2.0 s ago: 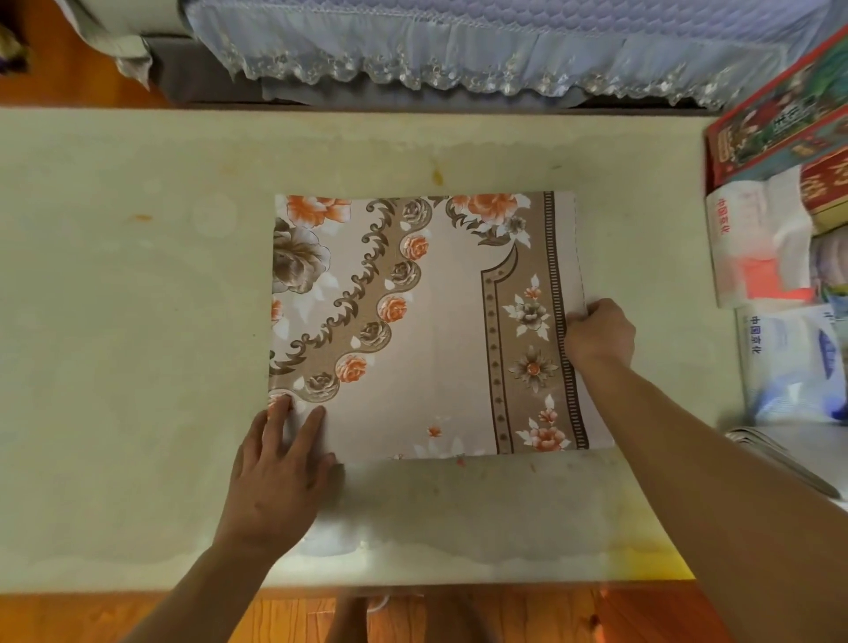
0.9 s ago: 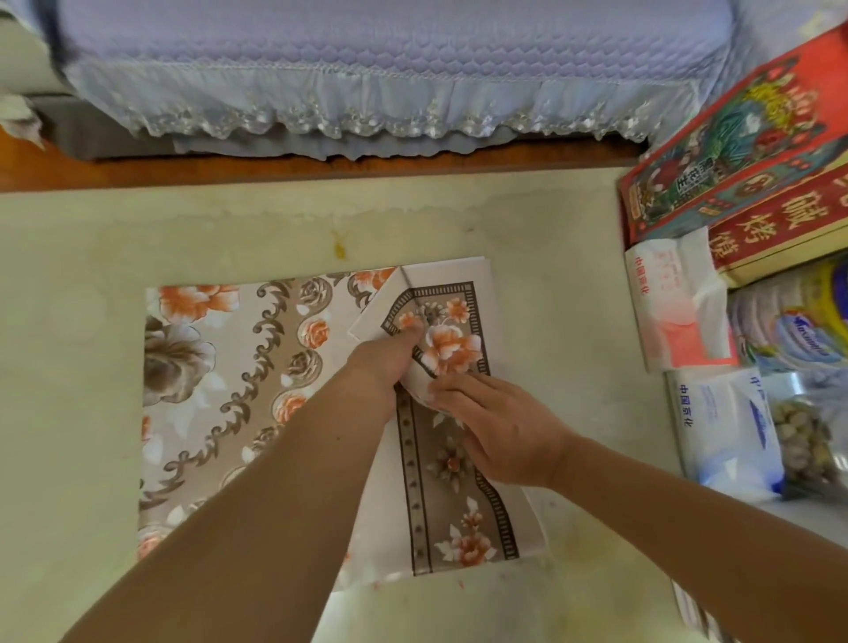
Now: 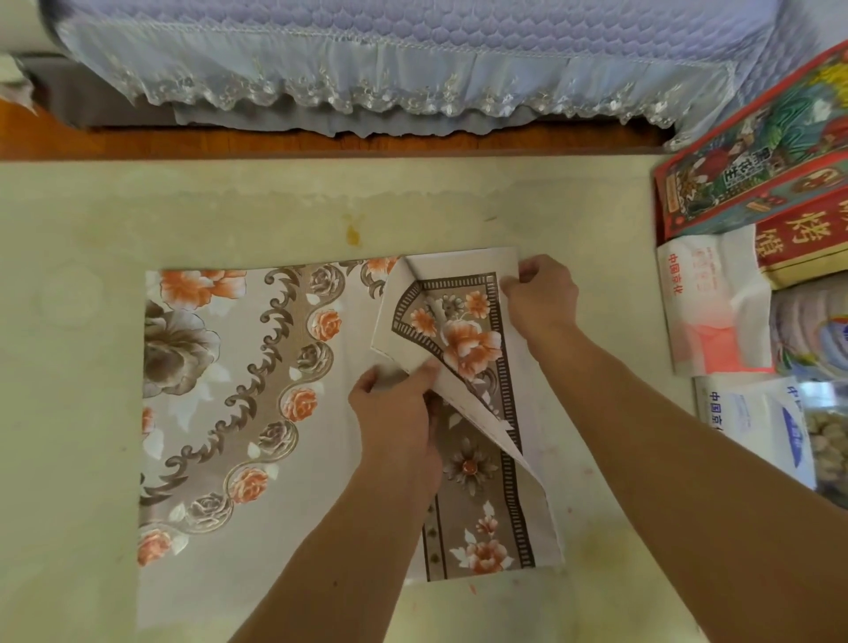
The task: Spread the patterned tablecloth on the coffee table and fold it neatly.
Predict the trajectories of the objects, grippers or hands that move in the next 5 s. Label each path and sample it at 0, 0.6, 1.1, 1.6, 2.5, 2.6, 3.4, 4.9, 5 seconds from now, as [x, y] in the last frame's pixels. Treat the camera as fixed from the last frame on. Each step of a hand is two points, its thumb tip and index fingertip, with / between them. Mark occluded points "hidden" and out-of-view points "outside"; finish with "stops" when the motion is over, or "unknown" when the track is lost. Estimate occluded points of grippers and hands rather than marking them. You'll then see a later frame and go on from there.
floral patterned tablecloth: [338, 424] [336, 423] [337, 410] [345, 417] [352, 423] [352, 421] [357, 423] [339, 407] [339, 408]
left hand: [441, 366]/[401, 361] [477, 345]/[448, 363] [433, 310]/[434, 307] [424, 307]/[416, 245] [426, 307]/[424, 261] [427, 310]/[436, 255] [437, 286]/[416, 252] [354, 514]/[312, 451] [363, 530]/[343, 468]
right hand: [512, 278]/[513, 271] [503, 272]/[510, 274] [514, 277]/[514, 273] [519, 260]/[515, 267] [496, 272]/[504, 277] [501, 275]/[515, 287] [506, 270]/[513, 274] [473, 489]/[499, 433] [473, 489]/[499, 431]

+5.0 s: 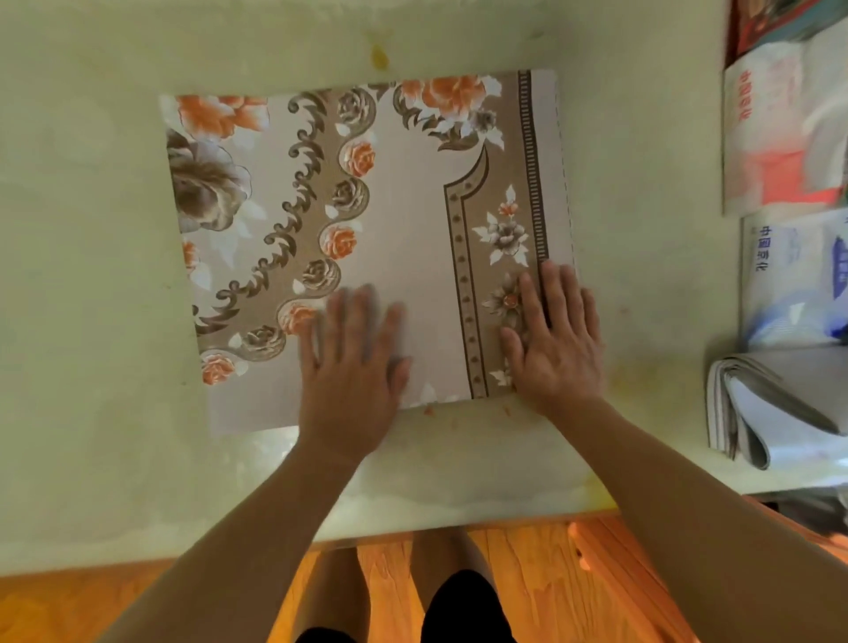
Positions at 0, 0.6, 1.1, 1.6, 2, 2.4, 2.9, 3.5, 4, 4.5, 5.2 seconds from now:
floral patterned tablecloth: [376, 247] [376, 246] [345, 248] [327, 254] [326, 250] [344, 256] [358, 266] [80, 324] [166, 363] [177, 374] [188, 369]
left hand: [406, 359]/[383, 305] [371, 371]/[364, 317] [259, 401]/[233, 343] [258, 402]/[231, 343] [219, 375]/[203, 325] [195, 292]/[189, 302] [207, 195]/[221, 184] [109, 494]/[97, 490] [85, 561]/[89, 533] [55, 526]/[52, 483] [59, 474]/[90, 421]
right hand: [509, 325]/[537, 271] [403, 312]/[420, 273] [262, 326]/[264, 265] [151, 160]/[169, 99] [144, 145]/[170, 98] [255, 413]/[273, 363] [183, 423]/[231, 355] [266, 476]/[258, 479] [347, 462]/[363, 449] [367, 392]/[361, 387] [350, 380]/[331, 341]

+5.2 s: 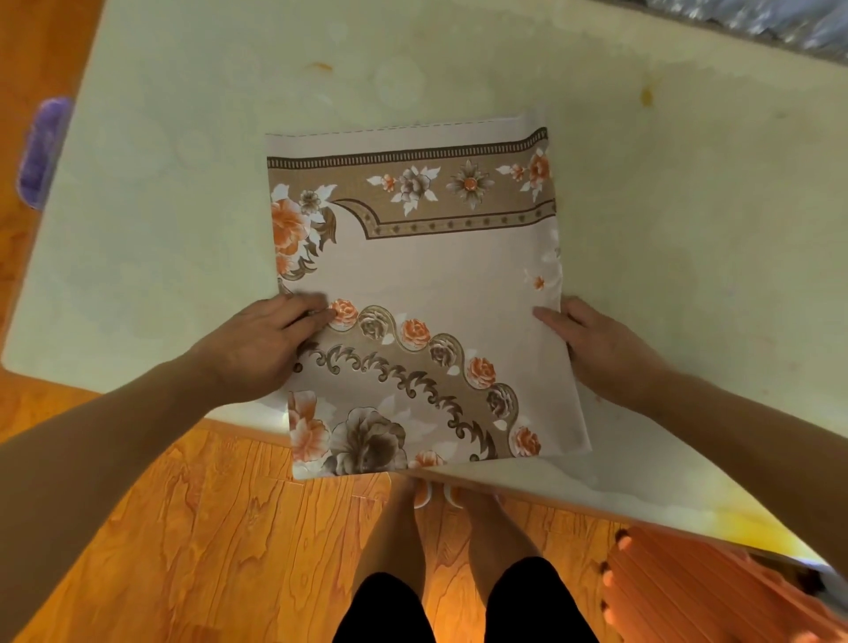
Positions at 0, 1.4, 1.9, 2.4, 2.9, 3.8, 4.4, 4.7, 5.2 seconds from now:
floral patterned tablecloth: [424, 294] [413, 218] [414, 209] [416, 204] [413, 205] [412, 210] [407, 210] [406, 214] [413, 210]
left hand: [307, 344]/[325, 311] [274, 260]/[283, 280] [272, 241]/[279, 258] [273, 244]/[272, 263] [347, 225]/[327, 197] [354, 158]/[332, 113] [419, 244]/[409, 192] [416, 241]/[411, 193] [348, 257]/[341, 215]
right hand: [552, 347]/[539, 310] [555, 217]/[559, 233] [553, 206]/[563, 221] [553, 205]/[571, 219] [552, 206]/[569, 217] [478, 149]/[501, 109] [460, 163]/[469, 128] [476, 222]/[494, 183] [509, 229]/[532, 184]

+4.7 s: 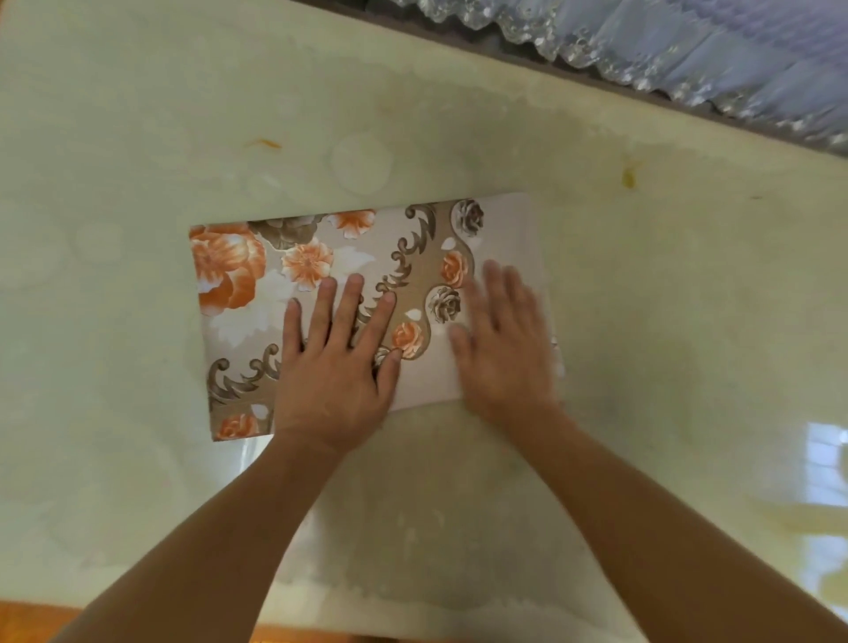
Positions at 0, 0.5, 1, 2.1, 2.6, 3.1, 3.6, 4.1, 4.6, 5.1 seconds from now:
floral patterned tablecloth: [378, 316] [386, 310] [390, 311] [386, 315] [385, 313] [386, 308] [383, 310] [381, 311] [384, 308] [477, 428]
left hand: [391, 349]/[382, 292] [306, 375]/[297, 321] [370, 274]/[363, 229] [390, 267]/[382, 203] [260, 227]/[252, 228] [268, 224]/[264, 205] [419, 368]/[401, 311] [418, 366]/[401, 310] [411, 379]/[423, 386] [384, 416]/[412, 416]
right hand: [460, 322]/[478, 275] [498, 328]/[519, 275] [500, 327]/[520, 274] [500, 329]/[523, 275] [501, 327]/[523, 272] [504, 326]/[529, 275] [504, 325]/[522, 281] [398, 237]/[410, 197] [418, 225]/[448, 214] [566, 429]/[560, 442]

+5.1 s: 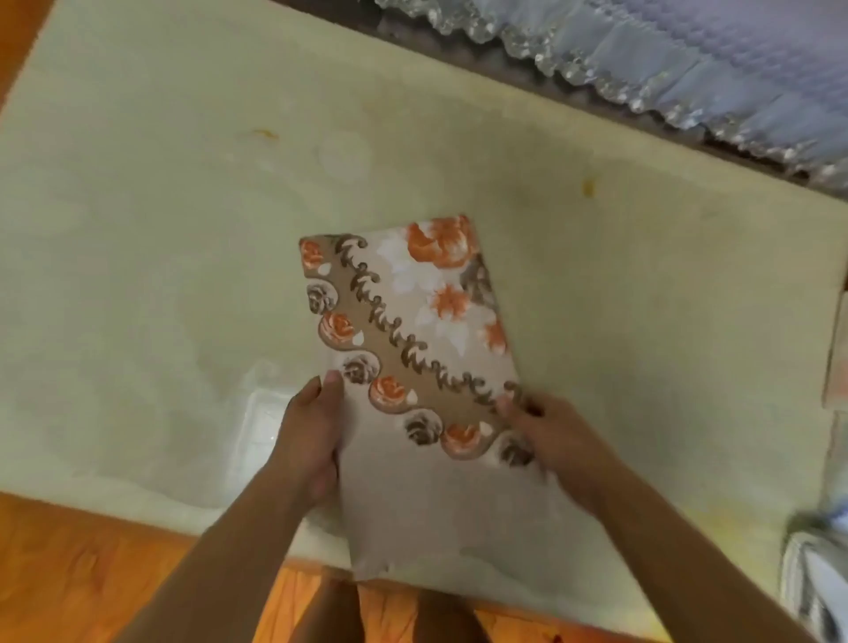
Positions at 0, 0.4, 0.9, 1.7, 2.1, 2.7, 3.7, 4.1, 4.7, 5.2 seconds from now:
floral patterned tablecloth: [417, 391] [408, 396] [416, 393] [453, 414] [452, 414] [453, 410] [466, 336] [484, 346] [472, 331] [472, 332]
left hand: [337, 372]/[364, 377] [334, 385]/[355, 392] [299, 365]/[338, 367] [349, 441]/[360, 406] [355, 461]/[399, 399] [369, 462]/[430, 433] [380, 325]/[379, 342] [407, 339]/[405, 314] [397, 253]/[403, 292] [400, 257]/[385, 262]
right hand: [494, 399]/[489, 411] [484, 406]/[474, 392] [520, 390]/[500, 378] [537, 477]/[535, 446] [514, 500]/[504, 417] [518, 502]/[490, 440] [542, 327]/[560, 328] [544, 354]/[530, 327] [548, 282]/[540, 290] [552, 276]/[551, 276]

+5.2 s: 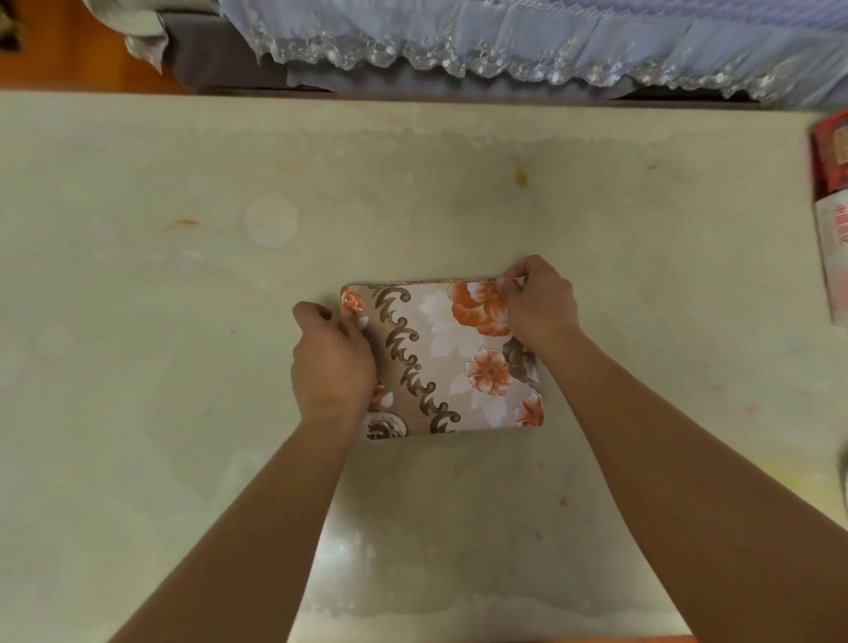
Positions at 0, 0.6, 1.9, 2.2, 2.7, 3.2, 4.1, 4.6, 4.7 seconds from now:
floral patterned tablecloth: [444, 358] [438, 355] [431, 355] [433, 353] [434, 351] [453, 364] outside outside outside
left hand: [345, 307]/[334, 314] [435, 353]/[421, 304] [455, 379]/[443, 323] [431, 365]/[425, 321] [377, 336]/[335, 308] [449, 341]/[460, 356] outside outside outside
right hand: [509, 276]/[509, 276] [506, 279]/[504, 274] [465, 302]/[487, 258] [445, 353]/[461, 305] [443, 353]/[457, 305] [503, 334]/[544, 289] outside outside outside

